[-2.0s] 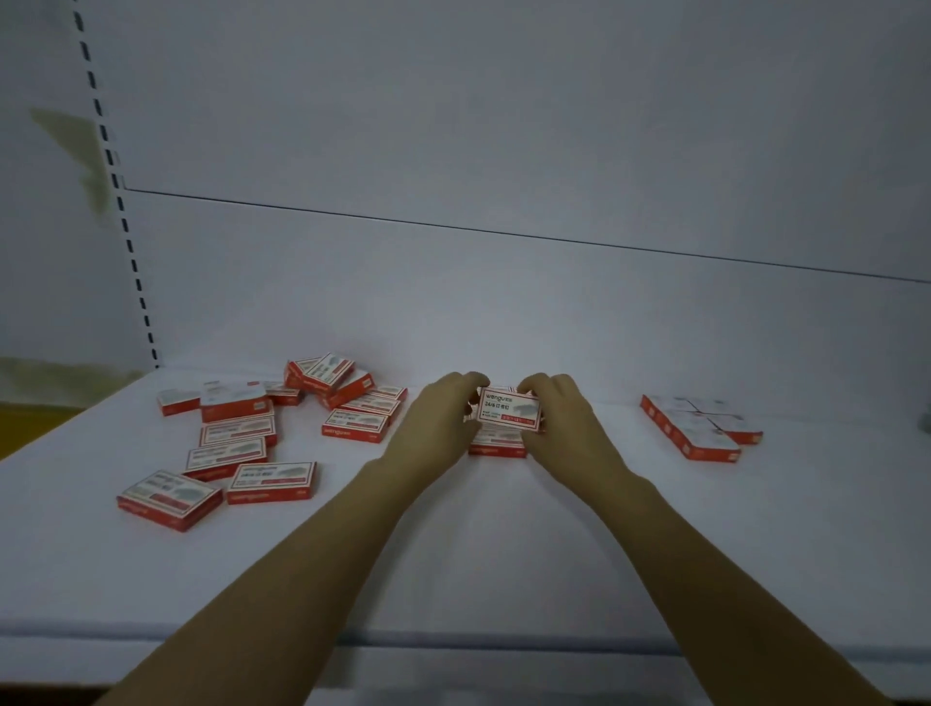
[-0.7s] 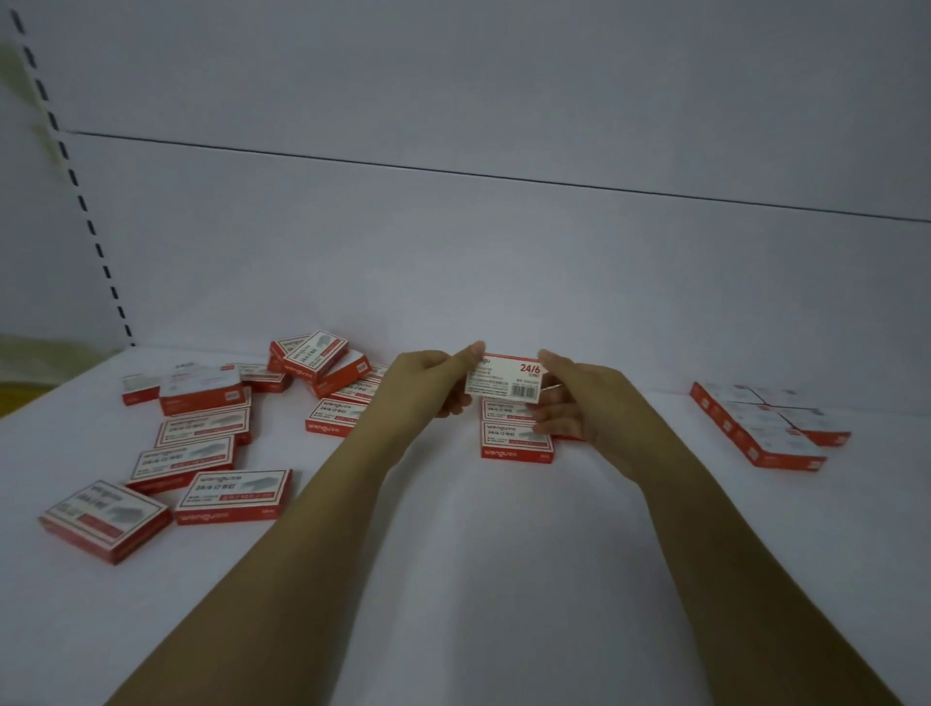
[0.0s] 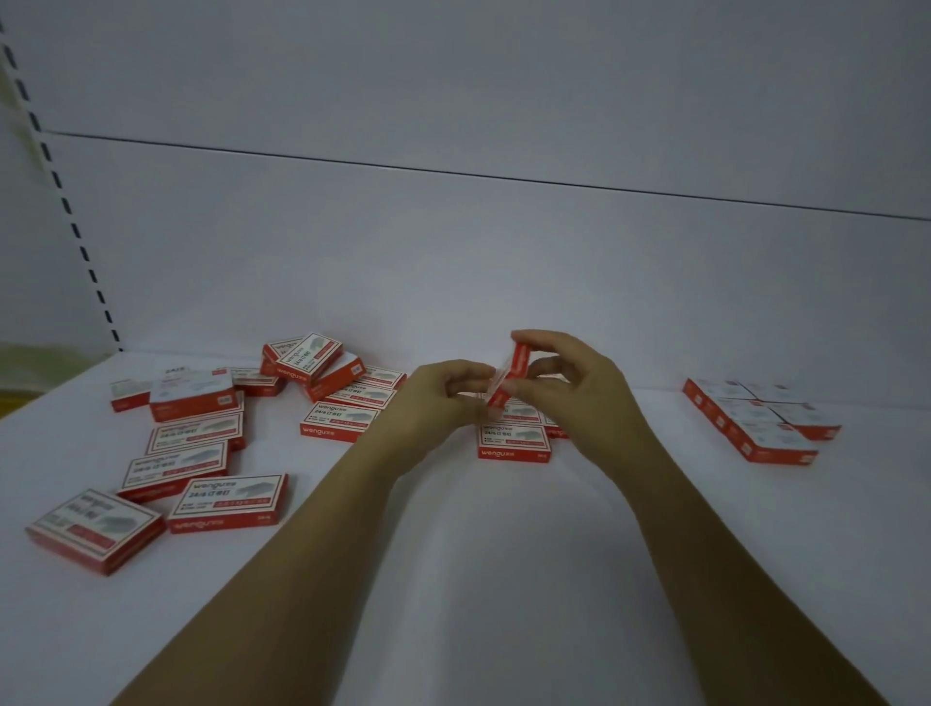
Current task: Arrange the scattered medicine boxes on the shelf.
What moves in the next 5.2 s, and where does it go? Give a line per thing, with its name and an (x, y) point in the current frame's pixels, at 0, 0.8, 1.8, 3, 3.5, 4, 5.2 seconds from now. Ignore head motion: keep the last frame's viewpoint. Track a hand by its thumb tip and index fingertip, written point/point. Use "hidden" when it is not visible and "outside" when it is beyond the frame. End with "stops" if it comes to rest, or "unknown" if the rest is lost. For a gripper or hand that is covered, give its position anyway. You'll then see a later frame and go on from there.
small red and white box: (509, 374) (506, 363) (516, 355) (523, 380) (541, 387) (607, 452) (580, 446)
left hand: (498, 414)/(502, 378) (491, 394)/(485, 348) (502, 361)/(489, 332) (498, 344)/(495, 393) (514, 413)/(511, 369) (521, 449)/(504, 400) (488, 433)/(475, 416)
right hand: (506, 374)/(514, 329) (520, 374)/(525, 328) (529, 362)/(546, 337) (541, 361)/(522, 388) (539, 408)/(549, 366) (596, 459)/(598, 413) (560, 436)/(554, 409)

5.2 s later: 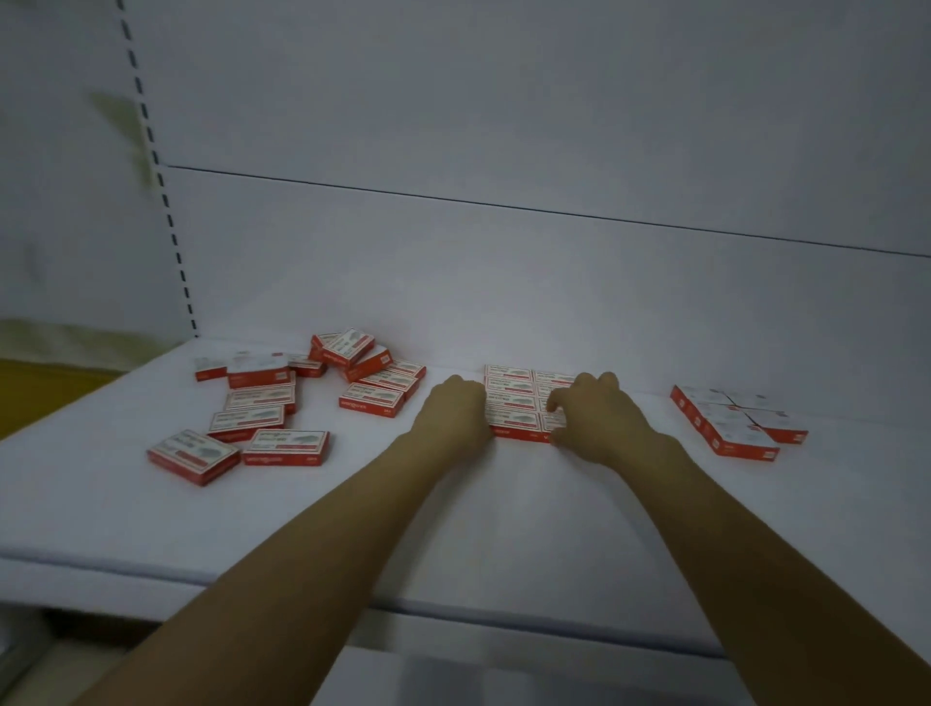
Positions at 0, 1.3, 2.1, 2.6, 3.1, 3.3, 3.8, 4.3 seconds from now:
small red and white box: (287, 445) (402, 415) (522, 372) (523, 368) (528, 386) (525, 387) (526, 377) (522, 371)
left hand: (489, 413)/(479, 401) (363, 441)/(366, 374) (498, 380)/(495, 347) (505, 358)/(499, 367) (507, 354)/(501, 391) (501, 355)/(494, 393) (493, 399)/(497, 360) (500, 386)/(508, 350)
right hand: (548, 419)/(546, 399) (411, 426)/(412, 388) (536, 387)/(540, 350) (555, 358)/(544, 360) (552, 365)/(536, 392) (547, 370)/(532, 392) (530, 385)/(532, 352) (511, 382)/(519, 345)

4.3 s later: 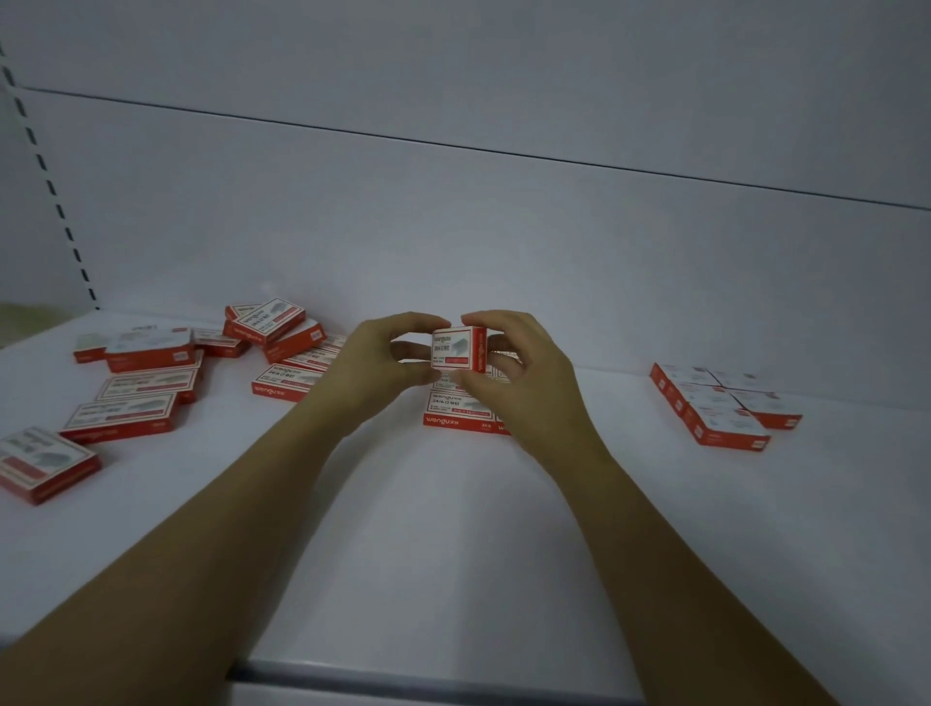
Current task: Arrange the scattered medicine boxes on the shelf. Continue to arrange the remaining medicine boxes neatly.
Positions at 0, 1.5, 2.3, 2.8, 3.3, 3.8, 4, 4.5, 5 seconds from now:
small red and white box: (458, 348) (460, 337) (449, 435) stops
small red and white box: (41, 463) (41, 463) (41, 463) (41, 463) (41, 463) (42, 459) (51, 456) (246, 384) (488, 350)
left hand: (445, 367)/(454, 323) (446, 349)/(439, 306) (430, 449)/(432, 413) (438, 445)/(431, 418) (346, 416)/(357, 389) outside outside (167, 420)/(178, 355) (454, 362)/(459, 321)
right hand: (453, 362)/(464, 316) (462, 354)/(479, 307) (470, 448)/(474, 418) (480, 447)/(484, 428) (411, 418)/(429, 379) (21, 454)/(87, 422) outside/(63, 444) (237, 418)/(242, 373) (500, 366)/(499, 323)

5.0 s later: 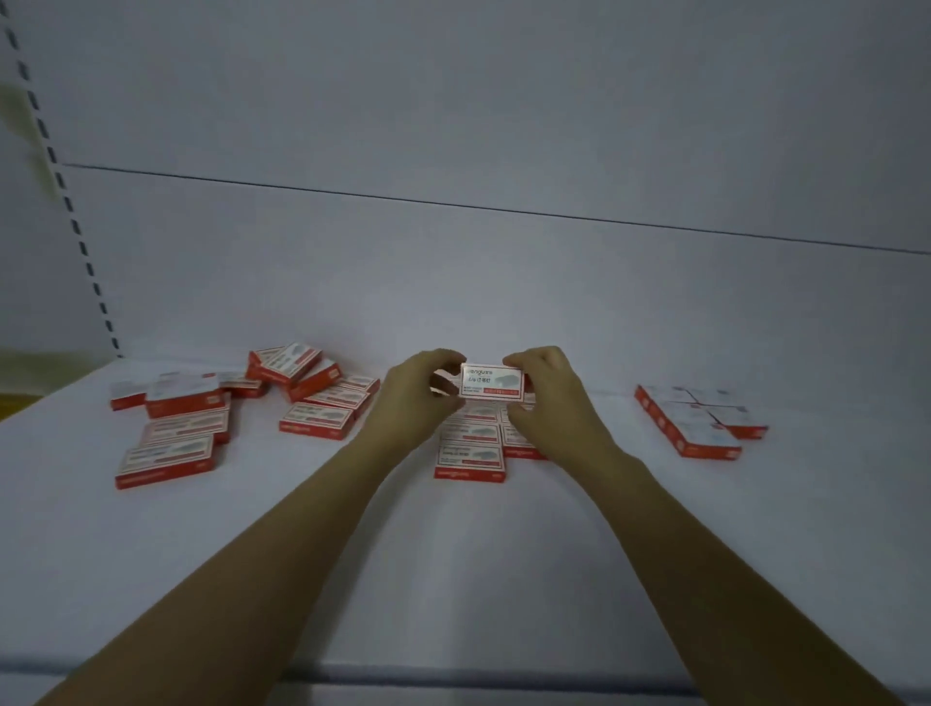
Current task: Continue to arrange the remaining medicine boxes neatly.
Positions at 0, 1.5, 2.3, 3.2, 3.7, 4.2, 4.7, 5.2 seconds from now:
small red and white box: (492, 381) (507, 360) (497, 355) (496, 364) (503, 351) (507, 382) (500, 372) (501, 383)
left hand: (463, 395)/(465, 357) (492, 368)/(488, 379) (488, 382)/(477, 344) (479, 366)/(474, 337) (485, 370)/(478, 326) (487, 350)/(486, 387) (486, 386)/(482, 349) (484, 398)/(482, 359)
right hand: (505, 396)/(501, 358) (520, 348)/(518, 345) (510, 374)/(518, 334) (502, 371)/(519, 353) (519, 366)/(528, 325) (524, 357)/(514, 392) (515, 394)/(522, 360) (513, 404)/(520, 368)

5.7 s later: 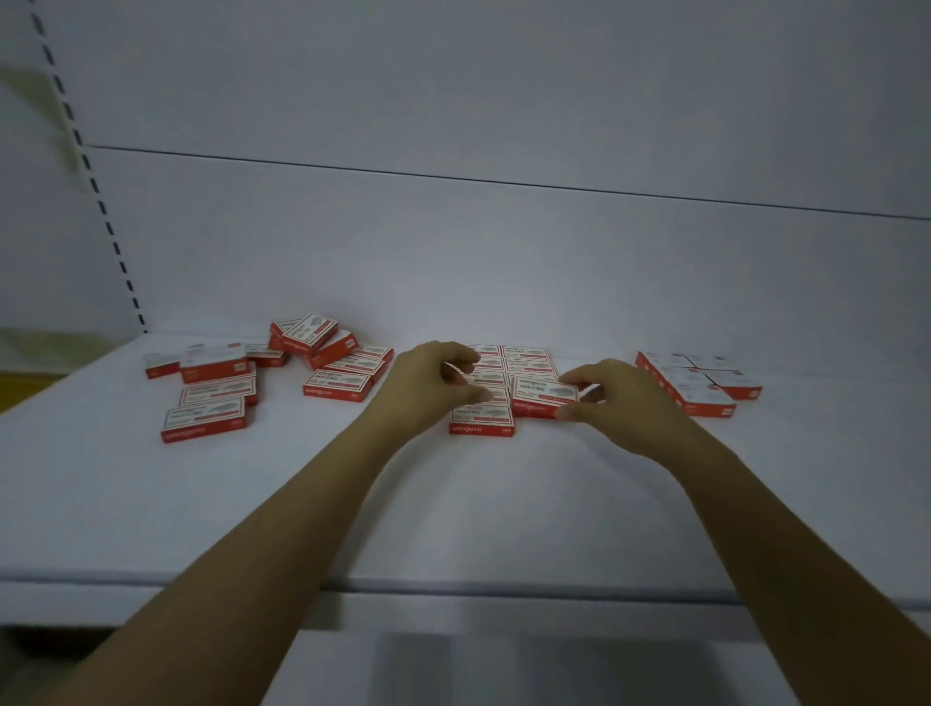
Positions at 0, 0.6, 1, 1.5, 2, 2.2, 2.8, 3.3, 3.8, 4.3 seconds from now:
small red and white box: (545, 396) (543, 421) stops
small red and white box: (337, 384) (337, 384) (337, 384) (337, 384) (329, 387) (330, 396) (430, 345) (489, 331) (501, 323) (495, 344)
left hand: (494, 392)/(478, 352) (464, 427)/(456, 400) (462, 422)/(455, 406) (310, 389)/(304, 373) (178, 404)/(174, 382) (214, 399)/(213, 384) (408, 359)/(408, 326) (472, 333)/(469, 301) (485, 316)/(480, 314) (471, 315)/(475, 352)
right hand: (553, 408)/(557, 371) (553, 429)/(560, 400) (549, 429)/(552, 404) (426, 389)/(425, 363) (338, 395)/(343, 369) (345, 401)/(342, 383) (446, 353)/(440, 326) (503, 344)/(502, 312) (526, 313)/(519, 310) (511, 322)/(498, 349)

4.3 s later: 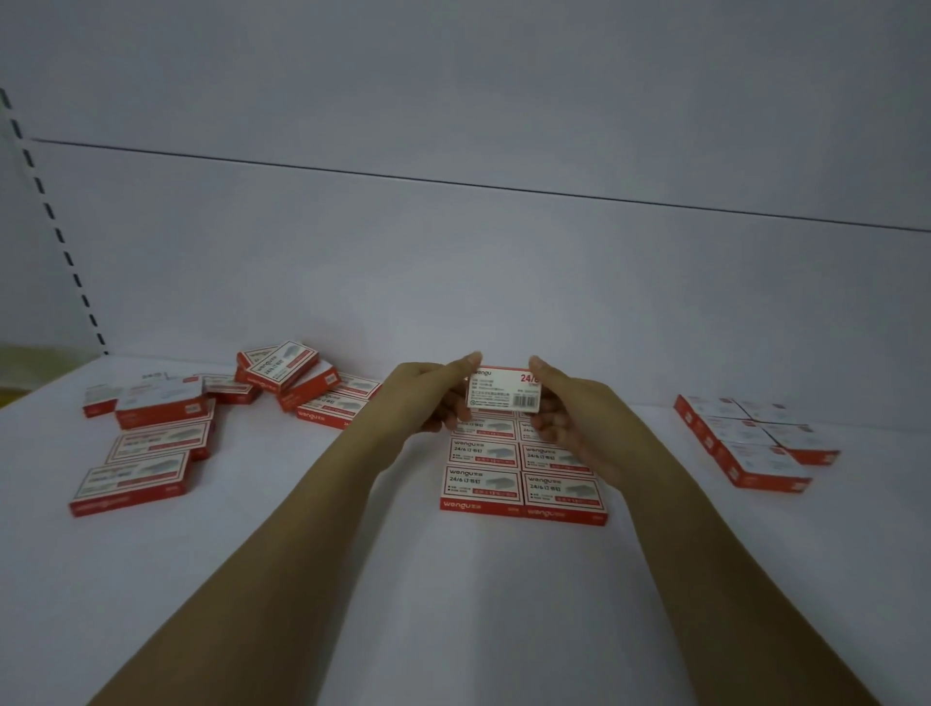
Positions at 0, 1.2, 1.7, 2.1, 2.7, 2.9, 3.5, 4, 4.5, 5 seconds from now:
small red and white box: (505, 389) (483, 372) (508, 376) (503, 368) (497, 388) (499, 395) (485, 379) (482, 377) (488, 384) (488, 384)
small red and white box: (332, 409) (332, 409) (332, 409) (332, 409) (332, 409) (332, 409) (332, 409) (332, 409) (328, 409) (377, 396)
small red and white box: (282, 365) (282, 365) (282, 365) (282, 365) (282, 365) (282, 365) (282, 365) (282, 365) (281, 363) (271, 388)
left hand: (476, 354)/(480, 398) (473, 395)/(469, 359) (508, 396)/(504, 345) (489, 385)/(481, 343) (474, 405)/(471, 355) (485, 410)/(474, 357) (468, 382)/(468, 384) (459, 378)/(444, 389) (260, 396)/(254, 395) (312, 425)/(305, 395)
right hand: (526, 364)/(509, 395) (496, 391)/(496, 334) (512, 391)/(509, 358) (516, 381)/(521, 340) (516, 402)/(517, 357) (520, 413)/(519, 375) (507, 385)/(506, 367) (493, 381)/(503, 359) (325, 425)/(340, 389) (387, 408)/(400, 375)

